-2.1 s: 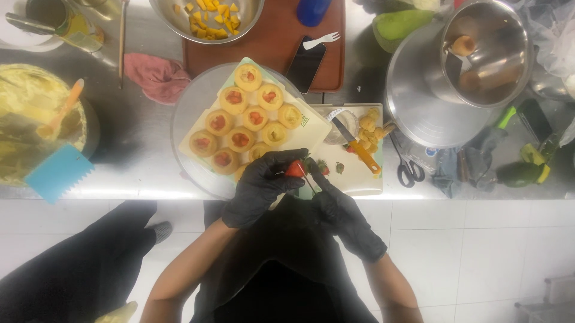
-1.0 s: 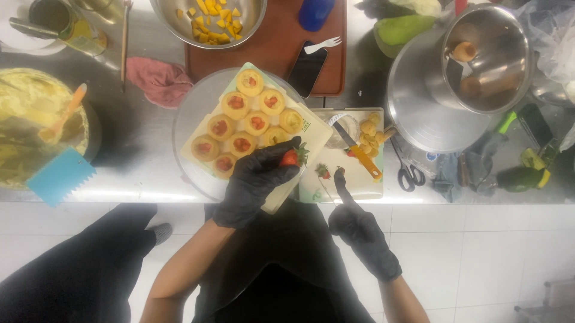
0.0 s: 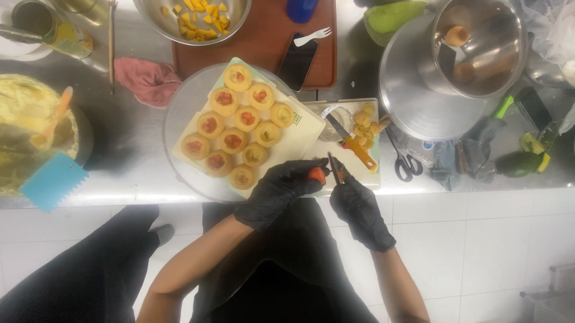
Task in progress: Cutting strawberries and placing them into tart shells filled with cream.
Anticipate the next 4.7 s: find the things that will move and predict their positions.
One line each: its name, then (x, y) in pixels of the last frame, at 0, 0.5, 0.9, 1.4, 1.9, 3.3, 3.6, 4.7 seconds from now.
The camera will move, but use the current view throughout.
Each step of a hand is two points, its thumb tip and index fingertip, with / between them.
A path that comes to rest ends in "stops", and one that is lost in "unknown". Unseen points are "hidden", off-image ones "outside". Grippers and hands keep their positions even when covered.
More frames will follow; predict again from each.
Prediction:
paring knife with brown handle: (336, 174) (333, 164) (304, 180) (293, 171) (293, 171) (302, 162) (297, 164) (281, 187)
strawberry: (316, 176) (279, 156) (294, 166) (294, 171) (294, 170) (300, 160) (296, 158) (260, 181)
left hand: (316, 185)/(324, 166) (279, 166)/(280, 141) (292, 180)/(293, 150) (291, 187)/(291, 162) (293, 183)/(293, 156) (294, 167)/(295, 152) (292, 165)/(293, 150) (253, 180)/(259, 171)
right hand: (336, 194)/(334, 179) (334, 176)/(333, 154) (306, 200)/(308, 158) (299, 190)/(303, 147) (299, 187)/(308, 150) (303, 185)/(308, 147) (297, 180)/(307, 140) (289, 200)/(278, 173)

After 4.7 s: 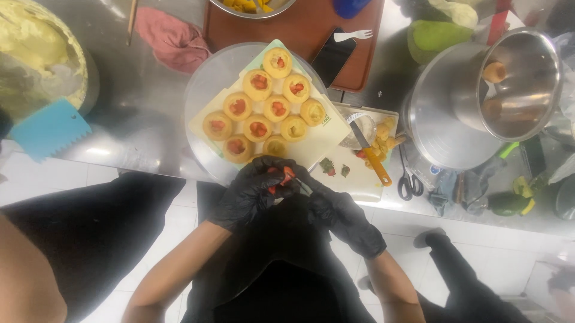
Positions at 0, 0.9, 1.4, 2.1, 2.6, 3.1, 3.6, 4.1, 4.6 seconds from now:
paring knife with brown handle: (304, 187) (278, 162) (278, 154) (279, 159) (278, 157) (273, 165) (283, 153) (282, 136) (261, 152)
strawberry: (282, 176) (255, 168) (245, 156) (256, 161) (247, 157) (257, 163) (260, 161) (243, 155) (199, 158)
left hand: (276, 173)/(282, 165) (263, 176)/(266, 163) (249, 162)/(252, 152) (261, 165)/(266, 155) (258, 160)/(256, 151) (264, 168)/(268, 163) (266, 166)/(269, 153) (254, 156)/(252, 142) (201, 151)/(206, 136)
right hand: (310, 202)/(301, 172) (285, 175)/(276, 150) (293, 167)/(276, 146) (285, 177)/(275, 145) (292, 164)/(277, 152) (285, 183)/(273, 152) (291, 165)/(281, 158) (275, 157)/(279, 133) (268, 149)/(264, 120)

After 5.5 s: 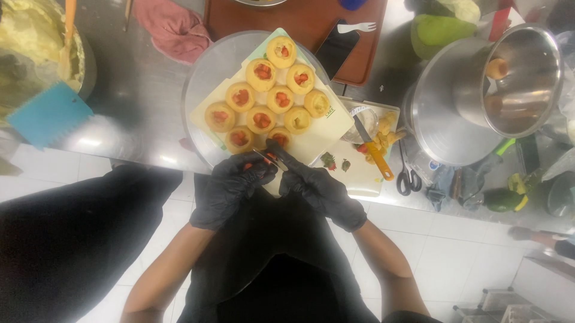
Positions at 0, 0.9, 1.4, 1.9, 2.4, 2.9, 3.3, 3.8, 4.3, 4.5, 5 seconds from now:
paring knife with brown handle: (279, 165) (269, 165) (272, 161) (270, 163) (265, 167) (261, 180) (268, 168) (269, 157) (257, 167) (278, 138) (276, 132)
strawberry: (254, 164) (242, 168) (231, 168) (238, 169) (243, 171) (240, 181) (229, 179) hidden hidden hidden hidden
left hand: (262, 166)/(267, 158) (241, 174)/(241, 163) (230, 173)/(234, 161) (237, 173)/(240, 166) (240, 177)/(244, 167) (251, 187)/(254, 175) (249, 181)/(249, 166) (260, 170)/(256, 159) (261, 173)/(255, 167) (272, 170)/(263, 166) (271, 170)/(271, 159)
right hand: (289, 184)/(278, 147) (279, 180)/(267, 158) (280, 174)/(266, 152) (273, 175)/(268, 138) (273, 179)/(261, 145) (273, 193)/(256, 165) (274, 185)/(263, 162) (287, 185)/(266, 147) (267, 170)/(265, 147) (279, 166)/(281, 139) (286, 157)/(289, 128)

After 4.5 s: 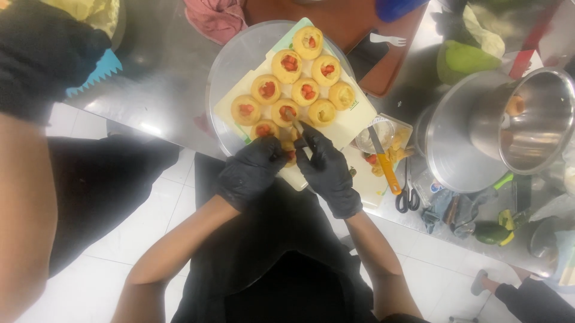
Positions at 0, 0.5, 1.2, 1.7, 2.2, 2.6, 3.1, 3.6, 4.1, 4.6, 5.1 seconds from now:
paring knife with brown handle: (298, 128) (297, 122) (305, 116) (322, 146) (325, 152) (331, 155) (321, 134) (344, 143) (331, 126) (330, 105) (328, 98)
strawberry: hidden hidden (267, 145) (307, 139) (324, 137) (327, 140) (326, 135) (320, 123) (326, 113) (324, 108) (313, 91)
left hand: (289, 157)/(279, 153) (288, 157)/(288, 147) (274, 152)/(277, 121) (306, 146)/(305, 104) (317, 150)/(326, 126) (322, 147)/(329, 124) (322, 145)/(326, 119) (322, 131)/(329, 117) (323, 125)/(331, 109) (315, 106)/(323, 105) (304, 96)/(310, 88)
right hand: (294, 156)/(301, 129) (302, 148)/(311, 120) (305, 145)/(318, 117) (330, 163)/(321, 133) (331, 175)/(332, 138) (332, 175)/(333, 143) (325, 158)/(341, 121) (360, 143)/(343, 112) (338, 144)/(337, 112) (334, 123)/(333, 96) (339, 120)/(330, 106)

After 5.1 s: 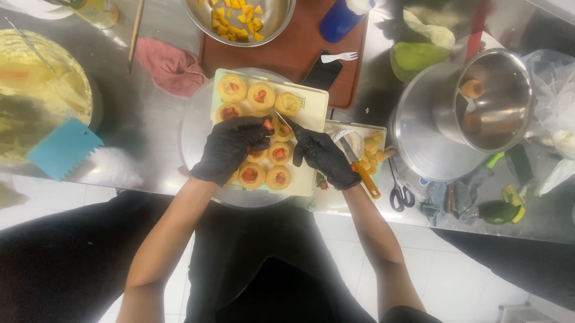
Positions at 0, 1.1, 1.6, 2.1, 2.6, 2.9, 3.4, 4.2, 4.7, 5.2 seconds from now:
paring knife with brown handle: (288, 126) (288, 129) (290, 133) (279, 126) (286, 129) (286, 127) (280, 108) (282, 100) (276, 142) (279, 133)
strawberry: (268, 126) (285, 128) (284, 129) (283, 130) (261, 131) (246, 133) (218, 135) (225, 130) (272, 136) (278, 138)
left hand: (260, 133)/(265, 124) (278, 135)/(284, 129) (276, 136)/(281, 128) (276, 134)/(279, 128) (282, 134)/(282, 131) (272, 135)/(276, 128) (221, 146)/(221, 103) (223, 136)/(229, 117) (266, 147)/(273, 136) (268, 140)/(276, 135)
right hand: (303, 143)/(293, 131) (296, 144)/(290, 115) (298, 147)/(290, 123) (288, 144)/(285, 115) (299, 139)/(289, 118) (301, 134)/(288, 124) (283, 129)/(287, 106) (280, 129)/(290, 105) (288, 156)/(277, 125) (292, 145)/(281, 123)

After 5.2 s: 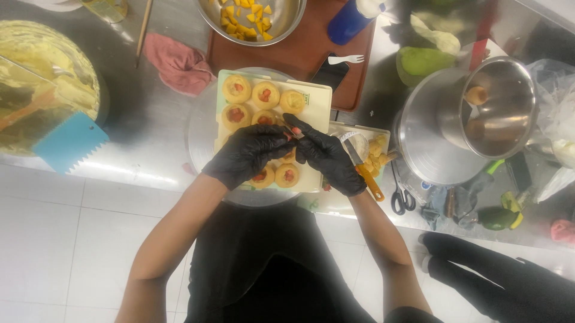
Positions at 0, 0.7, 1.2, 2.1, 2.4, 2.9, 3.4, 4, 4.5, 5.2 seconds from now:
paring knife with brown handle: (289, 132) (286, 102) (297, 128) (300, 103) (320, 98) (461, 175) (442, 193) (419, 215) (337, 208) (341, 204)
strawberry: (288, 136) (275, 129) (294, 129) hidden hidden hidden hidden hidden hidden hidden
strawberry: hidden hidden hidden hidden hidden hidden hidden (376, 211) (336, 194) (334, 194)
left hand: (278, 138)/(286, 134) (267, 135)/(271, 127) (288, 139)/(293, 132) (292, 107)/(293, 101) (290, 104)/(297, 98) (294, 95)/(296, 87) (297, 96)/(301, 90) (360, 217)/(371, 201) (332, 205)/(343, 178) (333, 205)/(342, 185)
right hand: (302, 144)/(291, 122) (288, 133)/(295, 100) (311, 146)/(300, 117) (310, 112)/(299, 103) (327, 109)/(315, 97) (427, 187)/(430, 183) (351, 172)/(368, 157) (382, 211)/(387, 198) (359, 217)/(344, 196) (340, 217)/(351, 185)

